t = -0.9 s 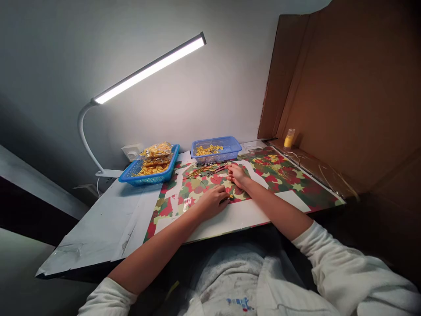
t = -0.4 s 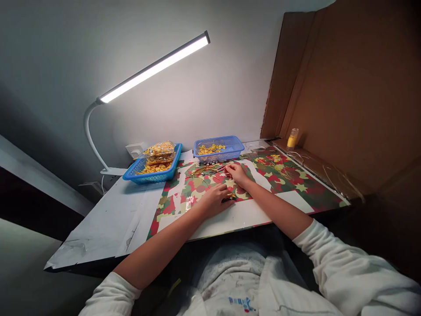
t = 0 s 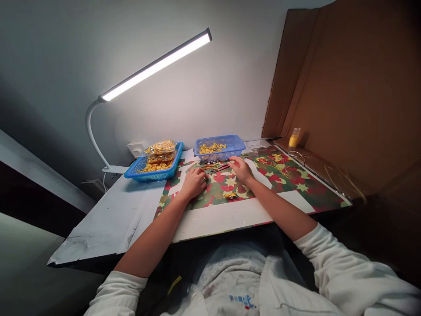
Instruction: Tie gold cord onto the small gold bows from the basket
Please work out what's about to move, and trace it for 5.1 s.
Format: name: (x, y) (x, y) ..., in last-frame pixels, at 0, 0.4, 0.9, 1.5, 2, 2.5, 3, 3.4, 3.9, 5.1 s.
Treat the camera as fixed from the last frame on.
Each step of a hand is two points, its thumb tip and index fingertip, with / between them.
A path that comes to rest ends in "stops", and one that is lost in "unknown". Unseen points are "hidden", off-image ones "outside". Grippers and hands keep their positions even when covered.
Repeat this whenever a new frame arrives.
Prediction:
left hand: (204, 182)/(207, 179) (210, 178)/(209, 180) (213, 178)/(210, 182) (215, 171)/(217, 177) (216, 173)/(212, 178) (214, 174)/(206, 179) (215, 173)/(208, 178) (214, 172)/(209, 174) (216, 173)/(214, 173) (216, 175)/(216, 177)
right hand: (229, 164)/(227, 160) (216, 179)/(215, 178) (224, 173)/(224, 176) (212, 179)/(216, 180) (212, 179)/(217, 178) (210, 178)/(216, 179) (211, 176)/(218, 177) (214, 174)/(219, 175) (215, 173)/(221, 174) (216, 172)/(220, 174)

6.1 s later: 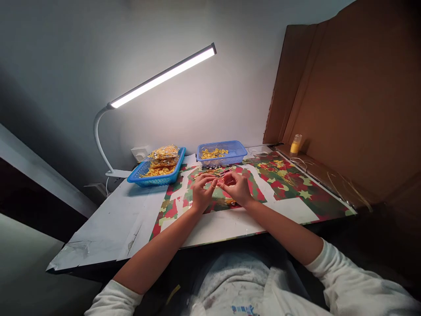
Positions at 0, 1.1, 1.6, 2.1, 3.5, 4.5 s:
small gold bow with bell: (230, 202) (230, 202) (230, 202) (230, 202) (229, 197) (228, 187)
gold cord loop: (217, 180) (219, 180) (219, 180) (220, 182) (224, 192) (223, 189)
left hand: (218, 179)/(219, 182) (217, 180)/(219, 182) (218, 180)/(219, 184) (224, 187)/(223, 189) (228, 192)/(223, 196) (227, 189)/(223, 195)
right hand: (218, 183)/(221, 181) (222, 179)/(222, 182) (221, 182)/(220, 184) (225, 181)/(226, 184) (233, 195)/(236, 195) (229, 187)/(234, 189)

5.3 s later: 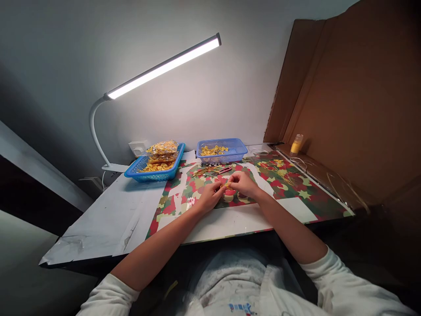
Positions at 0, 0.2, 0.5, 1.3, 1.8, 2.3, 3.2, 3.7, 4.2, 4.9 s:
small gold bow with bell: (227, 185) (226, 185) (224, 182) (224, 182) (223, 186) (222, 184) (218, 181) (225, 182) (226, 188) (226, 192)
gold cord loop: (222, 187) (221, 186) (220, 183) hidden hidden hidden (214, 181) (218, 184) (218, 190) (221, 200)
left hand: (227, 186)/(221, 194) (224, 186)/(219, 192) (221, 185)/(218, 190) (222, 186)/(216, 193) (222, 190)/(219, 195) (221, 189)/(218, 196) (215, 181)/(215, 186) (221, 184)/(223, 186) (223, 188)/(222, 197) (225, 194)/(222, 204)
right hand: (228, 185)/(231, 186) (227, 184)/(230, 185) (227, 182)/(234, 184) (223, 182)/(224, 187) (224, 184)/(230, 192) (224, 184)/(223, 189) (235, 171)/(235, 175) (234, 185)/(234, 189) (231, 187)/(233, 192) (228, 193)/(228, 195)

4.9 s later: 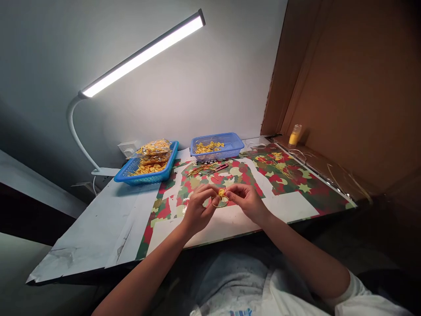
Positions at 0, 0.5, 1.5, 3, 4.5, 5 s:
small gold bow with bell: (222, 193) (218, 192) (231, 208) (219, 194) (228, 203) (219, 204)
gold cord loop: (216, 201) (210, 195) (223, 212) (220, 201) (218, 208) (209, 206)
left hand: (220, 195)/(219, 205) (216, 194)/(215, 200) (230, 210)/(227, 221) (218, 195)/(217, 204) (225, 204)/(223, 214) (216, 204)/(215, 214)
right hand: (224, 194)/(224, 195) (230, 188)/(231, 192) (218, 171)/(220, 174) (222, 191)/(221, 194) (229, 183)/(230, 185) (228, 210)/(225, 210)

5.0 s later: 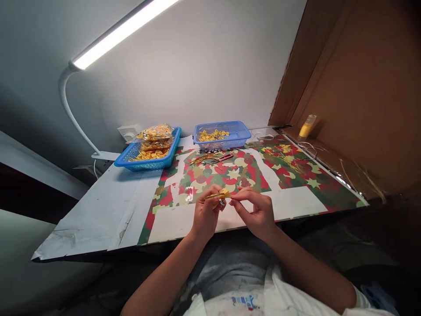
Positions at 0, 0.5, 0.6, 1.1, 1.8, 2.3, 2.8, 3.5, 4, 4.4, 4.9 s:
gold cord loop: (214, 197) (221, 213) (221, 212) (214, 205) (216, 196) stops
left hand: (221, 195)/(219, 205) (225, 203)/(223, 215) (224, 203)/(223, 215) (225, 200)/(219, 211) (225, 200)/(222, 207) (223, 198)/(219, 206) (224, 198)/(219, 206) (224, 198)/(219, 204) (224, 200)/(222, 203) (224, 200)/(221, 204) (225, 199)/(220, 207)

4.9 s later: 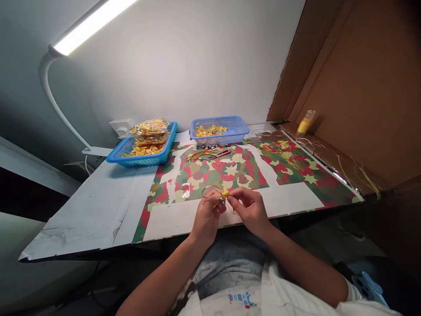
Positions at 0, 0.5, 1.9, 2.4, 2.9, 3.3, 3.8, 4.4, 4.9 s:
gold cord loop: (211, 191) (214, 193) (216, 191) (213, 190) (214, 187) (212, 193) (213, 194) (211, 200) (211, 200)
left hand: (222, 196)/(217, 204) (223, 195)/(220, 201) (221, 192)/(222, 200) (221, 194)/(218, 204) (222, 196)/(222, 185) (222, 196)/(220, 195) (222, 196)/(218, 191) (222, 199)/(215, 197) (222, 199)/(215, 198)

